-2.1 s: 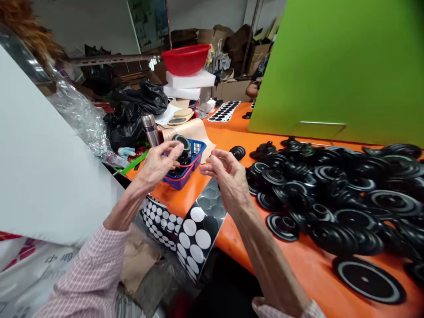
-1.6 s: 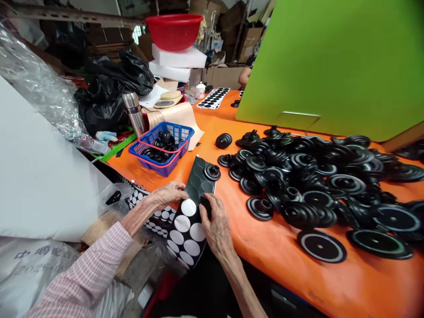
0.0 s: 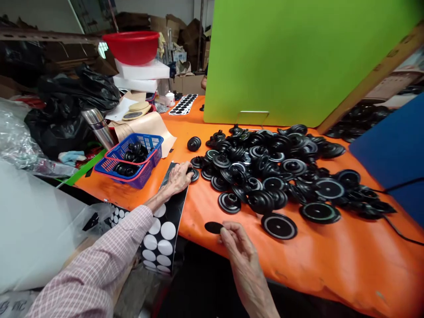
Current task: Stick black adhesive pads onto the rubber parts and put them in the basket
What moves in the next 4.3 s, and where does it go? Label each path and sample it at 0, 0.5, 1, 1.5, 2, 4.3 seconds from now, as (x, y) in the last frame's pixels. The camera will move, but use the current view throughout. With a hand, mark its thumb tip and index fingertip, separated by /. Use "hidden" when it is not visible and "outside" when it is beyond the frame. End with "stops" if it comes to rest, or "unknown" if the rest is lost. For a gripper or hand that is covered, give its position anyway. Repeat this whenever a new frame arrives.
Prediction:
round black rubber part: (192, 175) (197, 214) (200, 235) (201, 235) (199, 234) hidden
black adhesive pad: (214, 227) (212, 240) (204, 237) (202, 236) (200, 235) hidden
left hand: (196, 173)/(194, 168) (199, 216)/(200, 210) (200, 244)/(204, 222) (200, 247)/(205, 223) (199, 241)/(204, 225) (163, 219)/(163, 217)
right hand: (224, 227)/(223, 230) (222, 242)/(229, 222) (217, 238)/(216, 242) (215, 238)/(212, 242) (212, 236)/(210, 242) (172, 218)/(170, 217)

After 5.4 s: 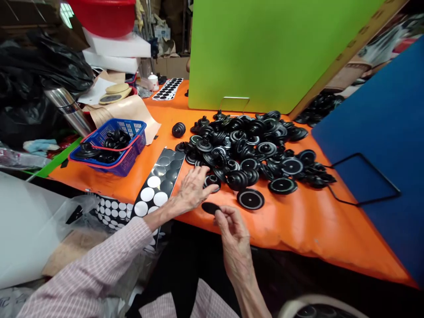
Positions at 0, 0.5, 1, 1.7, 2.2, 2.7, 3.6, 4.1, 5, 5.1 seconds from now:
sheet of black adhesive pads: (154, 190) (154, 190) (154, 190) (154, 190) (154, 190) (154, 190) (154, 190) (152, 202) (155, 198) (155, 199)
round black rubber part: (212, 183) (194, 192) (191, 208) (192, 210) (189, 210) (182, 210) hidden hidden hidden hidden
black adhesive pad: (211, 208) (210, 218) (196, 211) (192, 211) (189, 210) (180, 210) hidden hidden hidden hidden
left hand: (214, 184)/(212, 175) (190, 181)/(191, 185) (191, 214)/(194, 197) (192, 218)/(195, 200) (189, 211)/(190, 201) (180, 210)/(184, 201) (114, 163)/(115, 160) (72, 119)/(74, 122) (159, 185)/(164, 175) (159, 186)/(164, 173)
right hand: (217, 210)/(217, 212) (218, 218)/(222, 210) (207, 210)/(206, 216) (202, 210)/(200, 216) (199, 212)/(198, 216) (190, 211)/(194, 210) (166, 195)/(166, 192) (168, 192)/(166, 192) (165, 190)/(168, 184) (164, 189)/(167, 186)

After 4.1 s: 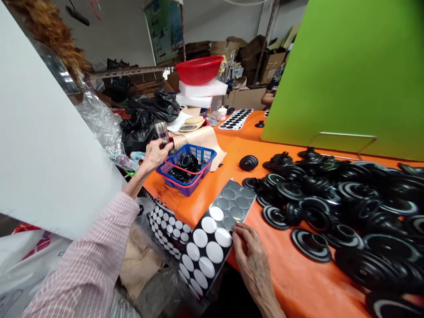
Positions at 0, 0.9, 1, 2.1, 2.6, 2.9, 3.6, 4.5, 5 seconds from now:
sheet of black adhesive pads: (213, 234) (218, 232) (218, 232) (225, 228) stops
round black rubber part: (310, 245) (310, 245) (310, 245) (310, 245) (286, 242) (271, 258) (281, 283) (274, 279) (274, 278)
black adhesive pad: hidden (235, 226) (236, 225) (329, 296) outside outside (289, 288) (280, 282) (278, 280)
left hand: (170, 143)/(168, 143) (228, 220)/(230, 208) (227, 221)/(230, 206) (305, 236)/(298, 229) (307, 237)/(295, 231) (284, 260)/(283, 259) (294, 303)/(296, 274) (275, 278)/(289, 271) (270, 270)/(286, 268)
right hand: (234, 231)/(229, 229) (232, 227)/(234, 221) (231, 226)/(233, 222) (350, 306)/(337, 307) outside outside (313, 298)/(302, 302) (298, 291)/(295, 295) (298, 291)/(296, 297)

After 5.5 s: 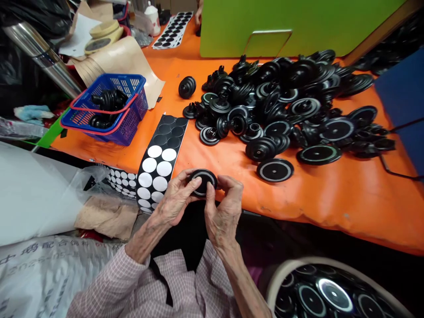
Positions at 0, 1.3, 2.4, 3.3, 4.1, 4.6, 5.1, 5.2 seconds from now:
sheet of black adhesive pads: (158, 162) (158, 162) (158, 162) (158, 172) (160, 167) stops
round black rubber part: (274, 170) (274, 170) (228, 159) (228, 157) (228, 157) (223, 162) (212, 176) (212, 180)
black adhesive pad: hidden hidden hidden hidden (217, 177) (250, 188) (228, 189) (224, 187)
left hand: (204, 179)/(203, 173) (160, 159)/(158, 150) (163, 163)/(162, 155) (160, 143)/(163, 143) (209, 169)/(208, 168) (227, 153)/(224, 151) (214, 181)/(216, 167) (214, 186)/(216, 169)
right hand: (212, 186)/(216, 181) (240, 229)/(239, 235) (226, 160)/(232, 149) (164, 142)/(164, 140) (223, 178)/(219, 181) (261, 195)/(252, 191) (241, 185)/(238, 192) (237, 184)/(233, 191)

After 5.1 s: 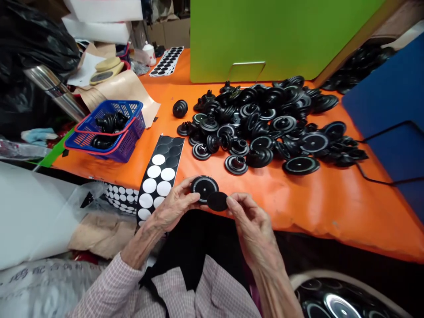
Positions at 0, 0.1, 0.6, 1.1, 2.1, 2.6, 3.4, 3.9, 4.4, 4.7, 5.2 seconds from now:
round black rubber part: (204, 189) (204, 193) (206, 196) (205, 195) (191, 195) (99, 109) hidden hidden hidden hidden hidden
round black rubber part: (237, 163) (237, 163) (237, 163) (237, 163) (237, 163) (237, 163) (237, 163) (237, 163) (237, 163) (240, 163) (208, 184)
black adhesive pad: (218, 201) (214, 199) (207, 196) (205, 195) (189, 194) hidden hidden hidden hidden hidden hidden
black adhesive pad: hidden hidden hidden hidden hidden hidden (180, 166) (196, 168) (214, 185) (237, 198) (225, 203)
left hand: (205, 194)/(206, 180) (205, 199)/(207, 182) (206, 204)/(208, 186) (205, 201)/(207, 187) (188, 189)/(191, 183) (111, 109)/(112, 106) (166, 161)/(169, 158) (160, 152)/(154, 150) (214, 177)/(211, 176) (246, 168)/(251, 160) (209, 178)/(211, 179)
right hand: (229, 197)/(228, 204) (225, 196)/(223, 202) (219, 196)/(215, 202) (216, 196)/(214, 201) (196, 190)/(199, 196) (144, 142)/(143, 142) (172, 164)/(174, 159) (200, 165)/(194, 171) (226, 184)/(223, 189) (255, 199)/(250, 202) (237, 204)/(238, 200)

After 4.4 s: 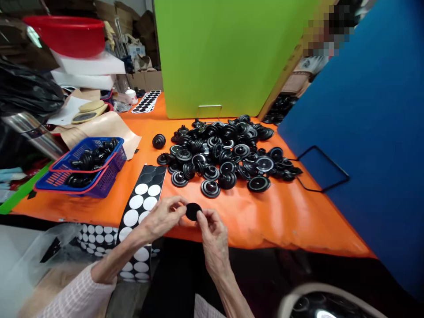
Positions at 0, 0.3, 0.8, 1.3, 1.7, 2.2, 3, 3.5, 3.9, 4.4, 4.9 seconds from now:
sheet of black adhesive pads: (139, 212) (139, 212) (139, 212) (139, 212) (139, 212) (139, 212) (139, 212) (139, 212) (134, 221) (134, 226) (133, 227)
round black rubber part: (210, 187) (212, 188) (186, 210) (184, 221) (184, 221) (184, 221) (179, 225) (112, 150) (99, 154) stops
black adhesive pad: (193, 211) (213, 221) (203, 228) (189, 221) (188, 221) (187, 220) (181, 225) (113, 150) (99, 153) stops
left hand: (188, 205)/(187, 203) (216, 192)/(220, 185) (184, 206)/(187, 206) (179, 229)/(184, 212) (178, 231)/(183, 211) (179, 231)/(185, 213) (171, 221)/(174, 213) (85, 145)/(86, 142) (143, 185)/(139, 181) (141, 182)/(143, 182) (144, 181)/(140, 182)
right hand: (200, 210)/(199, 215) (224, 221)/(222, 224) (209, 229)/(211, 224) (194, 221)/(194, 227) (191, 221)/(190, 225) (190, 220)/(189, 226) (179, 221)/(182, 224) (104, 140)/(113, 145) (155, 207)/(154, 199) (144, 181)/(147, 176) (167, 184)/(163, 188)

